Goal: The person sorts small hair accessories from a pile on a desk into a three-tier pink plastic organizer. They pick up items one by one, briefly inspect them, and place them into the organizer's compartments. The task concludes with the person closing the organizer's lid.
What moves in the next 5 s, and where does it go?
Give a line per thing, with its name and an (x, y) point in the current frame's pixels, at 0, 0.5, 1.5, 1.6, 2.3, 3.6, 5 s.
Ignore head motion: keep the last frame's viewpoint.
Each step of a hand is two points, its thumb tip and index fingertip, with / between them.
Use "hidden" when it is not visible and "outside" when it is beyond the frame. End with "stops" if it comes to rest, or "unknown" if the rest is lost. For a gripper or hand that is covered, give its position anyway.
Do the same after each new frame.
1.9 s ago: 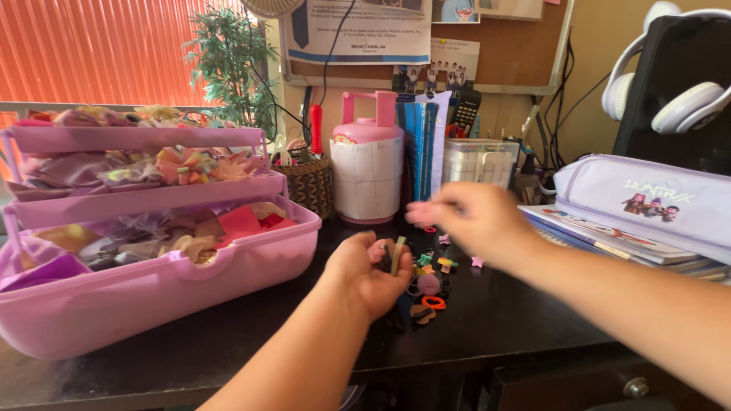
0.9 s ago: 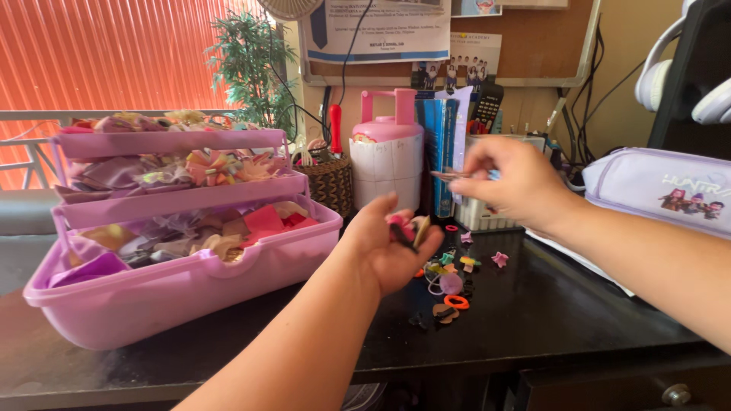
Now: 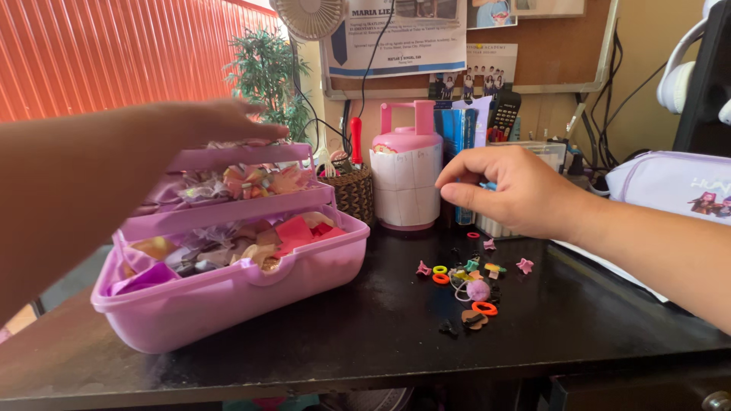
pink star claw clip: (524, 266) (524, 266) (524, 266) (524, 266) (524, 266) (524, 266) (518, 240)
left hand: (277, 135)/(263, 113) (312, 154)/(288, 160) (295, 137)/(296, 136) (341, 155)/(342, 149) (418, 242)/(425, 243) (280, 112)/(285, 100) (378, 169)/(386, 159)
right hand: (450, 196)/(445, 193) (491, 189)/(478, 183) (480, 271)/(474, 261) (481, 274)/(472, 262) (487, 279)/(477, 261) (420, 163)/(404, 143) (519, 247)/(516, 248)

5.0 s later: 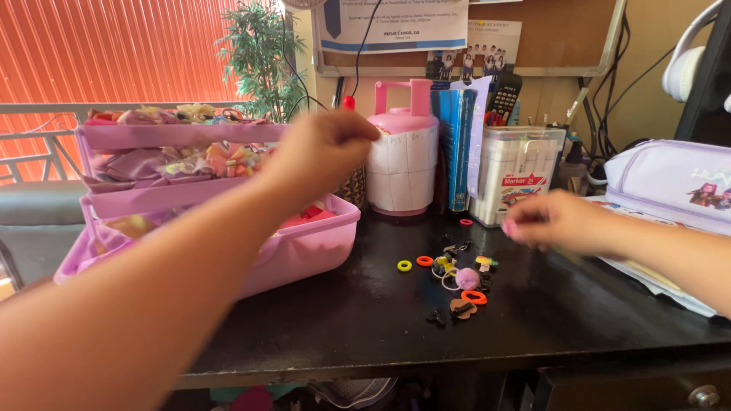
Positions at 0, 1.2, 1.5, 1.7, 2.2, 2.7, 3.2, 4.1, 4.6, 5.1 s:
small purple claw clip: hidden (467, 150) (451, 136) (414, 160) hidden hidden hidden hidden hidden hidden
small yellow hair tie: (404, 265) (404, 265) (404, 265) (404, 265) (404, 265) (404, 265) hidden hidden (441, 248) (401, 221)
small orange hair tie: (425, 261) (425, 261) (425, 261) (425, 261) (425, 261) (425, 261) (425, 261) (416, 268) (402, 241) (386, 209)
small red hair tie: (466, 223) (466, 223) (466, 223) (466, 223) (466, 223) (466, 223) (471, 231) (482, 247) (425, 230) hidden
left hand: (364, 150)/(373, 140) (413, 147)/(422, 144) (405, 121)/(418, 151) (409, 141)/(416, 163) (187, 87)/(183, 89) (239, 96)/(241, 78) (406, 265)/(420, 252) (414, 270)/(411, 265) (425, 225)/(435, 233) (386, 209)/(387, 209)
right hand: (510, 236)/(506, 237) (469, 150)/(469, 136) (452, 145)/(453, 129) (420, 170)/(423, 148) (468, 207)/(457, 194) (483, 218)/(476, 208) (481, 239)/(474, 234) (490, 246)/(484, 239) (429, 233)/(438, 233) (458, 271)/(447, 262)

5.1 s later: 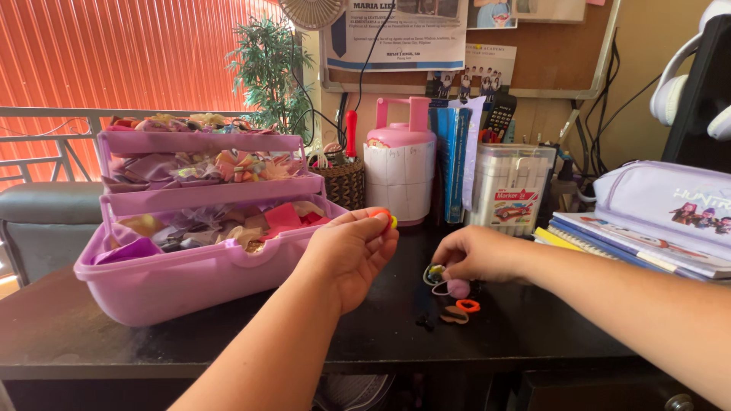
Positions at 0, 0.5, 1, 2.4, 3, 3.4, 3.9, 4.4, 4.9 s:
small yellow hair tie: (393, 221) (399, 232) (414, 219) (408, 218) (401, 226) (401, 232) (382, 228) (355, 221) (330, 215)
small orange hair tie: (380, 213) (386, 226) (399, 213) (396, 209) (388, 214) (394, 217) (372, 211) (343, 206) (316, 203)
small red hair tie: hidden hidden hidden hidden (393, 223) (394, 229) (374, 225) (346, 216) (359, 219)
yellow and green hair accessory: (436, 271) (454, 208) (479, 120) (356, 146) hidden hidden hidden hidden hidden
small silver metal clip: (439, 251) (439, 251) (439, 251) (439, 251) (439, 251) (446, 247) (385, 147) (356, 146) hidden
left hand: (381, 214)/(382, 214) (388, 226)/(390, 225) (401, 215)/(403, 213) (396, 210)/(401, 210) (386, 214)/(391, 218) (388, 212)/(393, 222) (367, 207)/(373, 215) (341, 201)/(348, 208) (314, 199)/(322, 204)
right hand: (446, 275)/(437, 267) (432, 268)/(425, 260) (489, 127)/(487, 110) (358, 140)/(360, 135) (454, 223)/(448, 220) (455, 247)/(454, 244) (397, 150)/(397, 155) (364, 142)/(367, 140) (367, 153)/(365, 145)

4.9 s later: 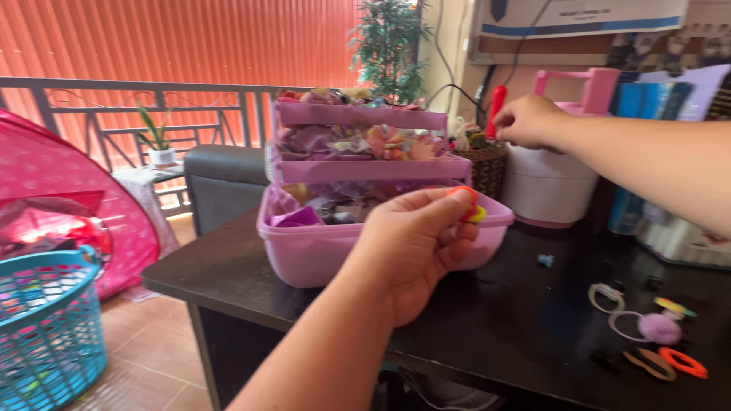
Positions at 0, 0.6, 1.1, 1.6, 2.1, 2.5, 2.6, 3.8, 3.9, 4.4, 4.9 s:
small yellow hair tie: (476, 213) (541, 238) (552, 247) (548, 252) (538, 255) (541, 255) (540, 256) hidden hidden hidden hidden
small orange hair tie: (461, 196) (552, 220) (578, 234) (572, 239) (558, 243) (562, 246) (561, 245) (294, 91) (295, 89) (293, 93) (291, 96)
small red hair tie: (517, 224) (531, 229) (542, 240) (538, 245) (528, 248) (531, 250) (529, 248) hidden hidden hidden hidden
small black claw clip: (653, 283) hidden hidden hidden hidden (707, 242) (727, 264) hidden hidden hidden hidden
left hand: (461, 192)/(467, 199) (525, 209)/(529, 221) (539, 218)/(540, 228) (535, 225)/(538, 235) (525, 228)/(527, 237) (526, 229)/(529, 239) (525, 229)/(529, 240) (291, 101)/(286, 97) (291, 100)/(285, 96) (282, 92)/(277, 88) (277, 98)/(277, 96)
right hand: (500, 138)/(497, 128) (646, 289)/(624, 262) (599, 282)/(588, 263) (589, 287)/(580, 264) (602, 289)/(580, 276) (688, 227)/(674, 225) (693, 231)/(682, 232) (711, 278)/(693, 280) (712, 281)/(695, 283) outside/(722, 294) outside

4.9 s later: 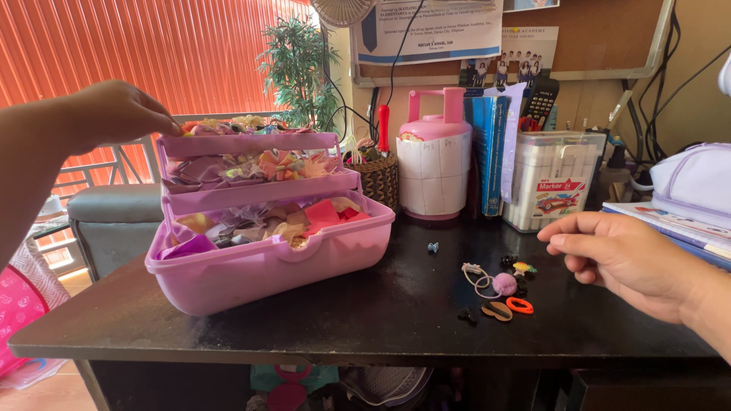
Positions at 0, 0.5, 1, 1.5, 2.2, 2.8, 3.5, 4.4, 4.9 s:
small black claw clip: (508, 261) (508, 261) (508, 261) (535, 239) (572, 210) (571, 224) (570, 239) (549, 236) (537, 234)
black bow-shaped clip: (467, 316) (467, 316) (467, 316) (467, 316) (440, 287) (416, 262) hidden hidden hidden
left hand: (172, 129)/(173, 127) (176, 132)/(171, 126) (205, 96)/(203, 90) (421, 223)/(422, 213) (459, 299)/(449, 297) (412, 244)/(416, 244) (392, 228)/(390, 219) (193, 121)/(179, 135) (314, 128)/(318, 118)
right hand: (558, 236)/(548, 242) (567, 241)/(557, 248) (538, 253)/(533, 249) (502, 263)/(503, 259) (571, 206)/(553, 209) (512, 292)/(511, 282) (551, 219)/(543, 223) (550, 200)/(531, 207) (561, 205)/(532, 208)

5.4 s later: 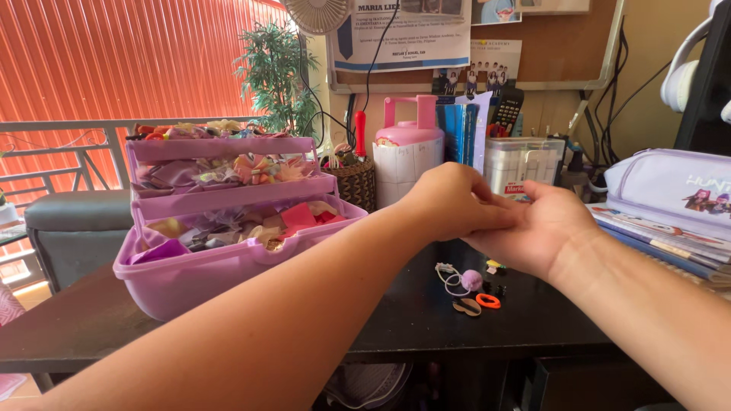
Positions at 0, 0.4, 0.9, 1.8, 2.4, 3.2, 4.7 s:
left hand: (506, 223)/(482, 211) (491, 215)/(477, 210) (367, 107)/(368, 107) (321, 106)/(322, 104) (414, 250)/(411, 246) (312, 124)/(311, 120) (233, 104)/(226, 100)
right hand: (515, 185)/(465, 190) (506, 166)/(442, 180) (460, 133)/(417, 147) (515, 187)/(504, 193) (516, 244)/(509, 244) (543, 233)/(533, 232) (471, 263)/(469, 254)

